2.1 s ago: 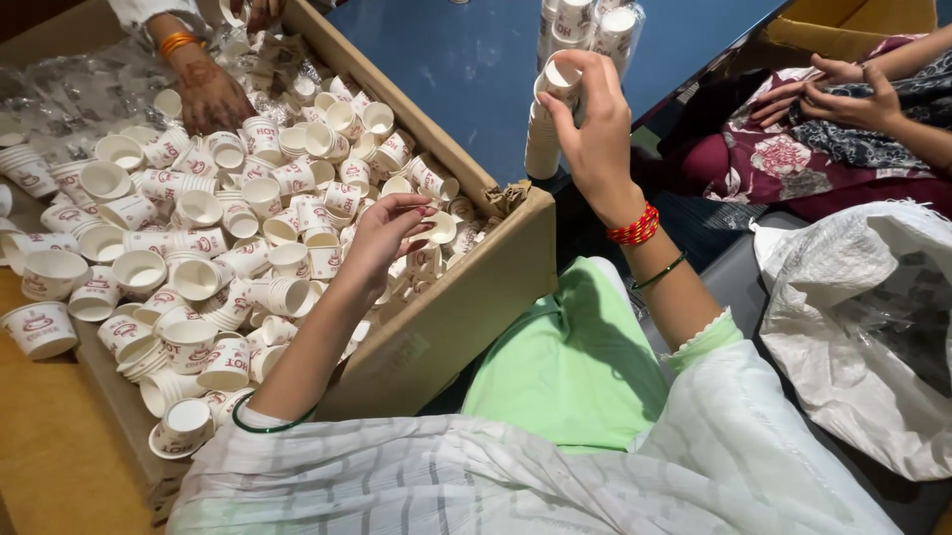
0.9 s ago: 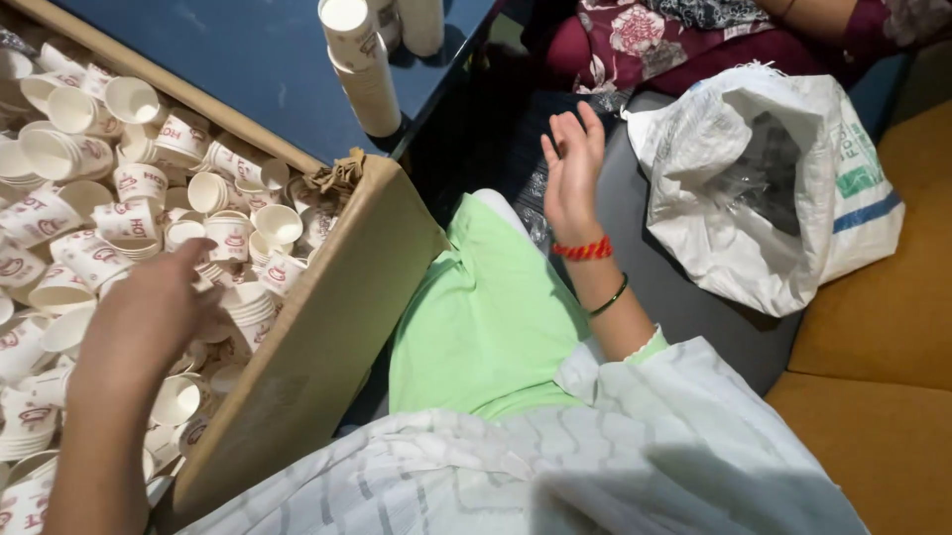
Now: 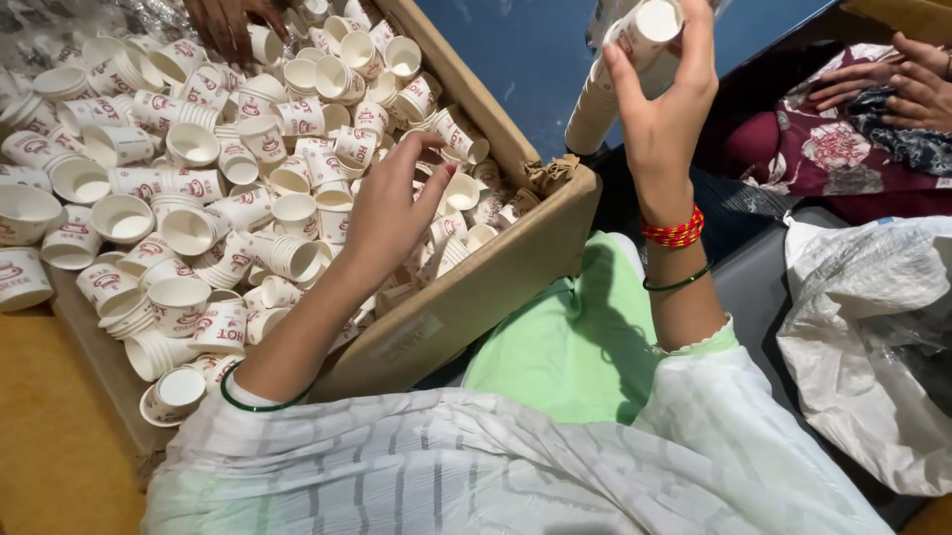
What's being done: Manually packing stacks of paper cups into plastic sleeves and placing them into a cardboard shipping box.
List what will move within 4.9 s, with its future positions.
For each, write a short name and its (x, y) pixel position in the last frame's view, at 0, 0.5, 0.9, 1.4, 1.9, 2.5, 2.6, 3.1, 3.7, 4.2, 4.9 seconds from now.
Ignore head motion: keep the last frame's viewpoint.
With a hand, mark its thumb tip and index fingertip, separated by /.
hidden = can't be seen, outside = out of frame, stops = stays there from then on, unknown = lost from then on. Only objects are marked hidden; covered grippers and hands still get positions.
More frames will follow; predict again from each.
short stack of paper cups: (644, 33) (602, 57) (592, 51) (592, 51) (592, 51) (592, 51) hidden hidden hidden hidden hidden
short stack of paper cups: hidden hidden hidden hidden (352, 133) (575, 105) (634, 32) (602, 43) hidden hidden hidden
white woven sack: (870, 349) (870, 349) (870, 349) (870, 349) (870, 349) (870, 349) (870, 349) (870, 349) (870, 349) (914, 370) (868, 411)
left hand: (447, 165)/(438, 146) (384, 158)/(364, 143) (288, 153)/(273, 146) (322, 164)/(291, 130) (377, 138)/(341, 108) (387, 134)/(413, 141) (379, 132)/(404, 141) (400, 144)/(422, 152) (374, 150)/(409, 164) (413, 165)/(454, 195) (523, 164)/(537, 172)
right hand: (615, 48)/outside (576, 85)/(612, 49) (559, 117)/(592, 88) (574, 165)/(611, 127) (582, 221)/(604, 203) (546, 122)/(584, 70) (579, 48)/(644, 11) (561, 72)/(604, 45) (643, 204)/(680, 182) (795, 353)/(826, 356) (764, 423)/(736, 401)

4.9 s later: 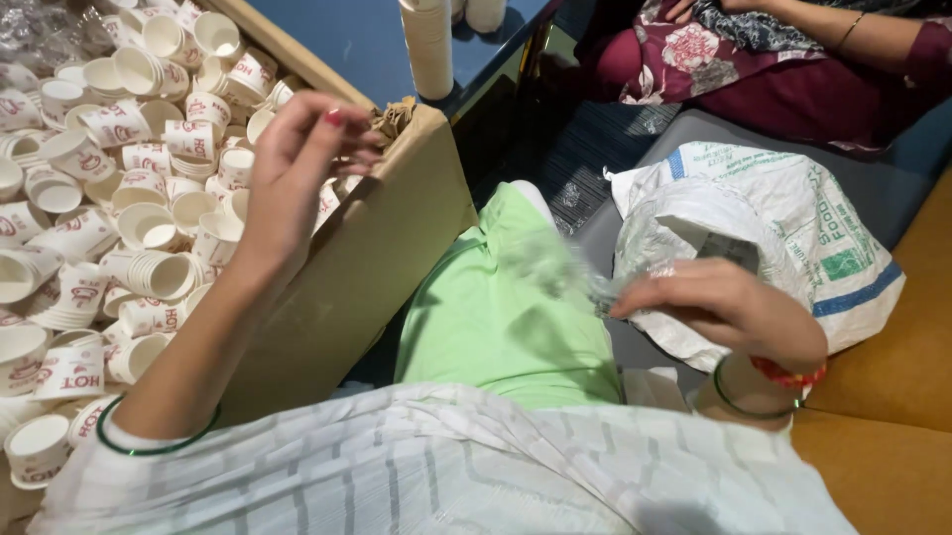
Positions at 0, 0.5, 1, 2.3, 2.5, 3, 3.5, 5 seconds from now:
tall stack of paper cups: (427, 45) (427, 45) (427, 45) (427, 45) (430, 61) (488, 103) (493, 206) (559, 165)
clear plastic sleeve: (562, 270) (466, 190) (495, 151) (436, 20) (440, 44) (512, 101) (500, 215) (560, 175)
left hand: (337, 114)/(364, 122) (506, 116)/(517, 107) (410, 56)/(424, 75) (404, 62)/(395, 66) (408, 81)/(404, 73) (435, 83)/(427, 79) (515, 111)/(498, 95) (541, 67)/(563, 91)
right hand: (658, 306)/(628, 293) (564, 143)/(542, 106) (469, 65)/(449, 32) (449, 79)/(448, 84) (449, 96)/(450, 97) (469, 115)/(464, 103) (555, 133)/(533, 130) (607, 98)/(600, 105)

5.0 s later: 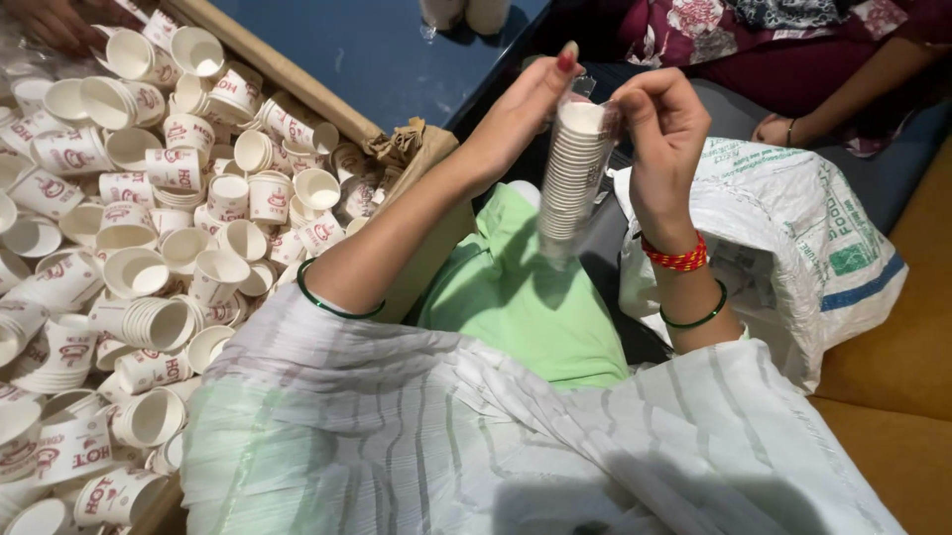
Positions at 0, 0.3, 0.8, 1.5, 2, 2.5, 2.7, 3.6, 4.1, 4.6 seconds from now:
tall stack of paper cups: (574, 171) (601, 88) (555, 134) (575, 129) (642, 173) (657, 376) (588, 466) (425, 339) (441, 314) (455, 320)
clear plastic sleeve: (573, 175) (592, 101) (555, 160) (576, 154) (612, 202) (588, 274) (561, 315) (472, 273) (476, 275) (482, 288)
left hand: (553, 59)/(575, 80) (591, 154)/(583, 71) (609, 167)/(600, 118) (621, 165)/(592, 91) (606, 125)/(599, 118) (575, 229)/(572, 216) (535, 260)/(534, 232) (480, 285)/(492, 267) (479, 284)/(487, 264) (491, 294)/(501, 272)
right hand: (627, 95)/(617, 100) (643, 99)/(632, 72) (630, 124)/(638, 112) (636, 113)/(654, 118) (659, 170)/(675, 168) (614, 223)/(623, 211) (594, 212)/(601, 203) (510, 243)/(511, 241) (502, 237)/(508, 208) (504, 247)/(500, 228)

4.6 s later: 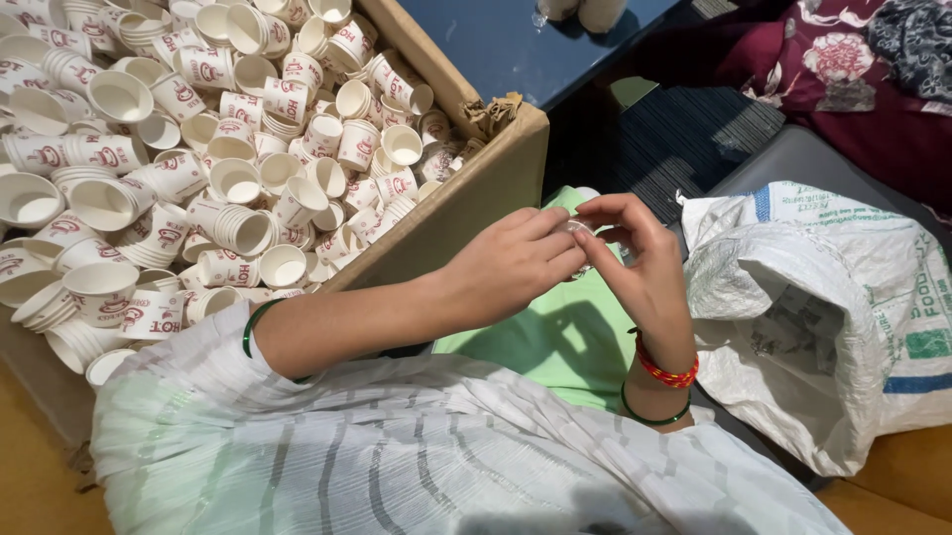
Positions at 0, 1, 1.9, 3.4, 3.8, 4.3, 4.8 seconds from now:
tall stack of paper cups: (577, 245) (674, 126) outside outside stops
clear plastic sleeve: (577, 245) (682, 127) outside outside stops
stack of nested paper cups: hidden hidden hidden (324, 160) (312, 170) (319, 92) (326, 119)
left hand: (557, 271)/(573, 253) (559, 198)/(552, 208) (549, 203)/(550, 215) (316, 132)/(323, 107) (300, 113)/(351, 131) (301, 140)/(309, 116) (294, 153)/(287, 144)
right hand: (581, 232)/(581, 214) (578, 128)/(612, 94) (546, 71)/(582, 40) (531, 154)/(540, 140) (326, 215)/(262, 113) (335, 140)/(298, 61) (366, 162)/(292, 92)

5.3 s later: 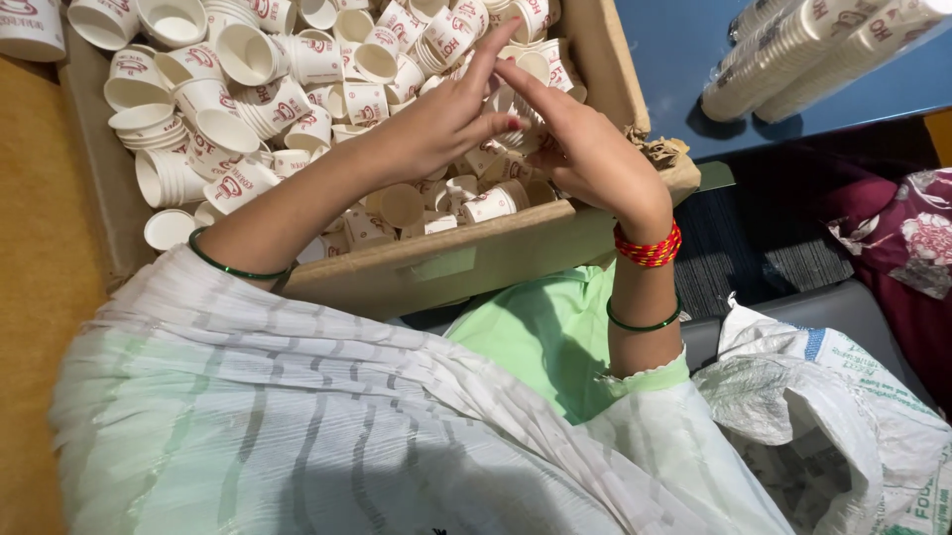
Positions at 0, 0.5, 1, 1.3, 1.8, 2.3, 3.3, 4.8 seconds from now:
stack of nested paper cups: (521, 104) (522, 100) (544, 79) (537, 93) (526, 111) (535, 97) (504, 132) (527, 123)
left hand: (509, 104)/(512, 17) (446, 125)/(437, 98) (507, 170)/(508, 51) (520, 164)/(513, 61) (457, 175)/(484, 131) (474, 179)/(489, 136) (482, 178)/(490, 123) (417, 170)/(431, 151)
right hand: (539, 160)/(500, 52) (513, 145)/(533, 76) (538, 97)/(577, 61) (521, 118)/(556, 80) (509, 132)/(538, 100) (530, 106)/(561, 88) (557, 151)/(554, 120) (512, 156)/(531, 69)

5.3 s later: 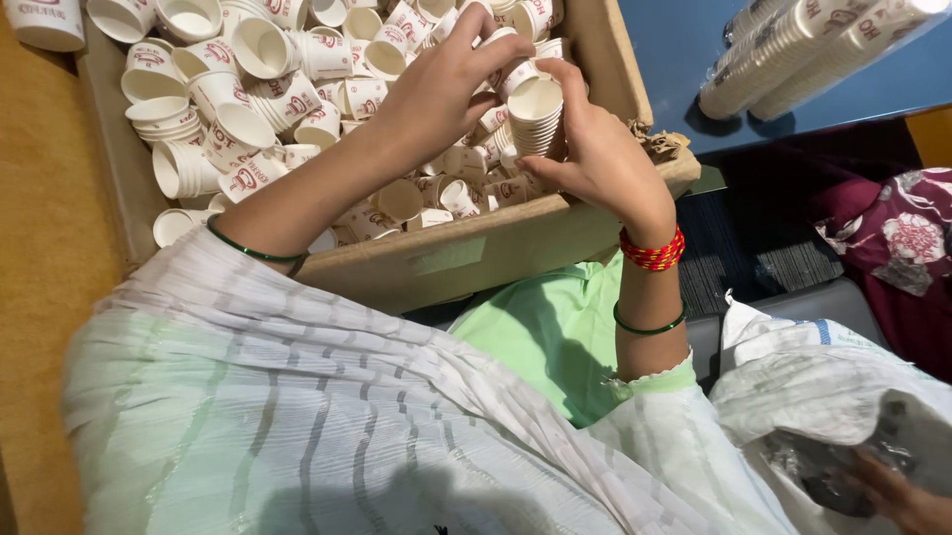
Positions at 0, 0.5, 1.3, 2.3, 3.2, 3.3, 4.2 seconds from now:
stack of nested paper cups: (537, 119) (549, 100) (539, 116) (634, 69) (577, 110) (579, 110) (605, 71)
left hand: (499, 99)/(523, 49) (503, 90)/(543, 9) (488, 106)/(476, 71) (509, 137)/(498, 74) (511, 202)/(538, 120) (484, 212)/(514, 150) (516, 115)/(537, 114)
right hand: (524, 161)/(545, 62) (527, 148)/(590, 19) (528, 160)/(556, 53) (589, 85)/(686, 25) (546, 159)/(608, 48) (547, 158)/(610, 47) (573, 100)/(692, 23)

